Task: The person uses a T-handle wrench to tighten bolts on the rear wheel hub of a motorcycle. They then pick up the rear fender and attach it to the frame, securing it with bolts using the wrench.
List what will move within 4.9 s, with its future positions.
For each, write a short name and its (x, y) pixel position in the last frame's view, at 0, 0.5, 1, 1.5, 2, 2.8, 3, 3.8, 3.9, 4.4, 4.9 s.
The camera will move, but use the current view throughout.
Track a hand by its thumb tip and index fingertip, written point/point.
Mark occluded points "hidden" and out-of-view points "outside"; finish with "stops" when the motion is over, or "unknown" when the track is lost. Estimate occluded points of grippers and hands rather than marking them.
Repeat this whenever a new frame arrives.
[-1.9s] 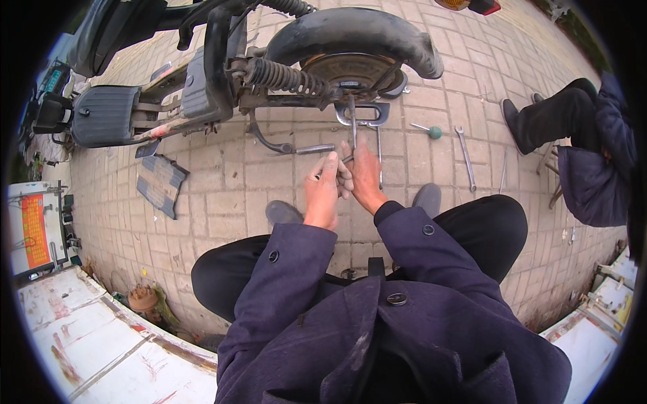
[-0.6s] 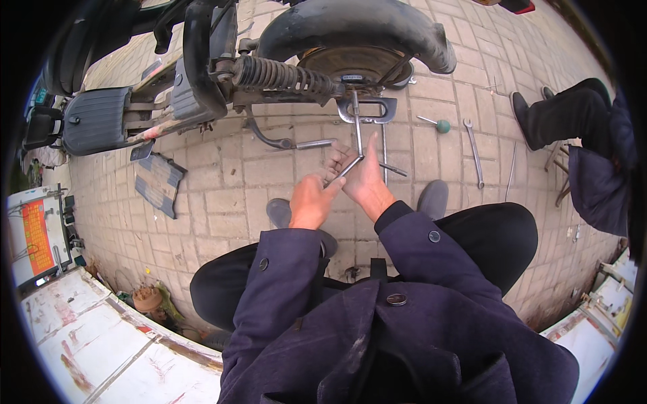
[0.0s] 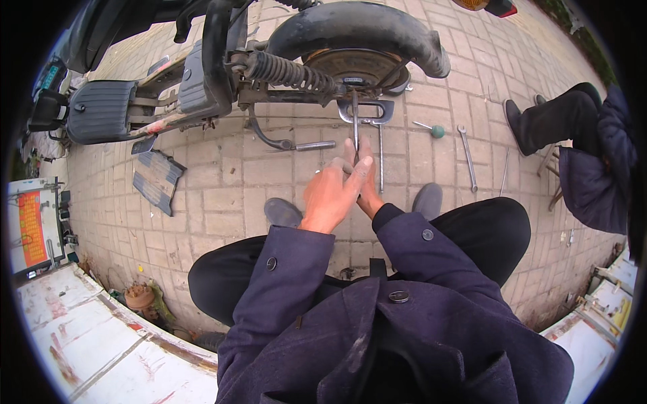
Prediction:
left hand: (357, 165)/(342, 171) (337, 171)/(326, 171) (340, 167)/(323, 175) (332, 156)/(318, 160) (335, 169)/(321, 175) (328, 149)/(327, 157) (334, 164)/(326, 167) (350, 163)/(331, 167) (358, 158)/(339, 158) (340, 171)/(326, 173) (341, 165)/(322, 177)
right hand: (348, 140)/(350, 145) (367, 130)/(343, 138) (349, 155)/(361, 138) (354, 132)/(335, 136) (345, 152)/(333, 163) (353, 135)/(352, 125) (368, 129)/(344, 135) (345, 149)/(362, 129) (341, 144)/(354, 132) (368, 128)/(345, 133) (346, 165)/(357, 148)

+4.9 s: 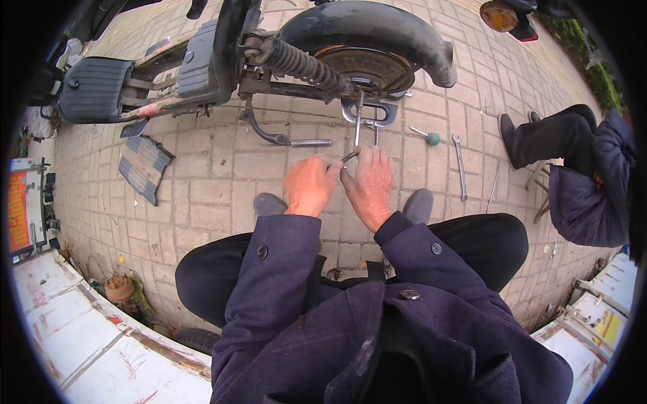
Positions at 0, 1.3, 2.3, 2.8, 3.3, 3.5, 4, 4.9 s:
left hand: (340, 164)/(320, 175) (333, 169)/(313, 170) (341, 165)/(329, 169) (350, 158)/(338, 160) (333, 158)/(326, 158) (336, 170)/(322, 167) (330, 165)/(314, 174) (330, 170)/(321, 178)
right hand: (345, 165)/(358, 149) (342, 153)/(357, 143) (345, 160)/(346, 161) (345, 143)/(363, 123) (368, 130)/(347, 128) (372, 130)/(351, 132) (349, 161)/(362, 151) (368, 133)/(336, 136)

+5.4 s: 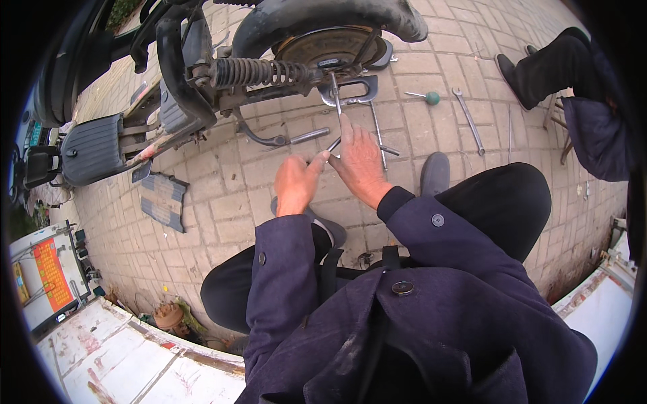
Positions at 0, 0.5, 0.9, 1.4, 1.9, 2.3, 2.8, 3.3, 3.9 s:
left hand: (326, 154)/(316, 171) (312, 145)/(304, 151) (320, 155)/(310, 162) (324, 135)/(324, 142) (322, 150)/(322, 166) (319, 149)/(314, 163) (304, 139)/(306, 146) (318, 154)/(310, 156) (319, 130)/(323, 136)
right hand: (337, 148)/(346, 117) (345, 109)/(319, 117) (322, 151)/(324, 155) (329, 129)/(336, 120) (345, 116)/(326, 127) (339, 144)/(345, 117) (334, 113)/(325, 120) (319, 146)/(325, 157) (336, 118)/(339, 109)

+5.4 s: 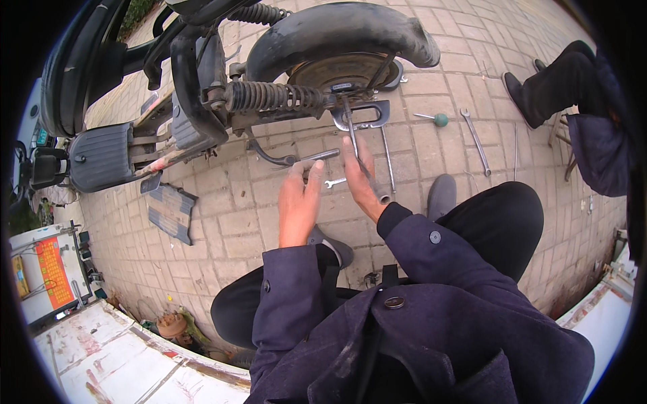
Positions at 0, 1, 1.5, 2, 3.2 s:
left hand: (318, 164)/(315, 166) (332, 168)/(320, 182) (329, 173)/(326, 176) (331, 180)/(322, 187) (327, 177)/(318, 177)
right hand: (347, 139)/(339, 140) (342, 154)/(357, 129) (355, 135)/(333, 140) (335, 181)/(342, 177) (333, 160)/(325, 172)

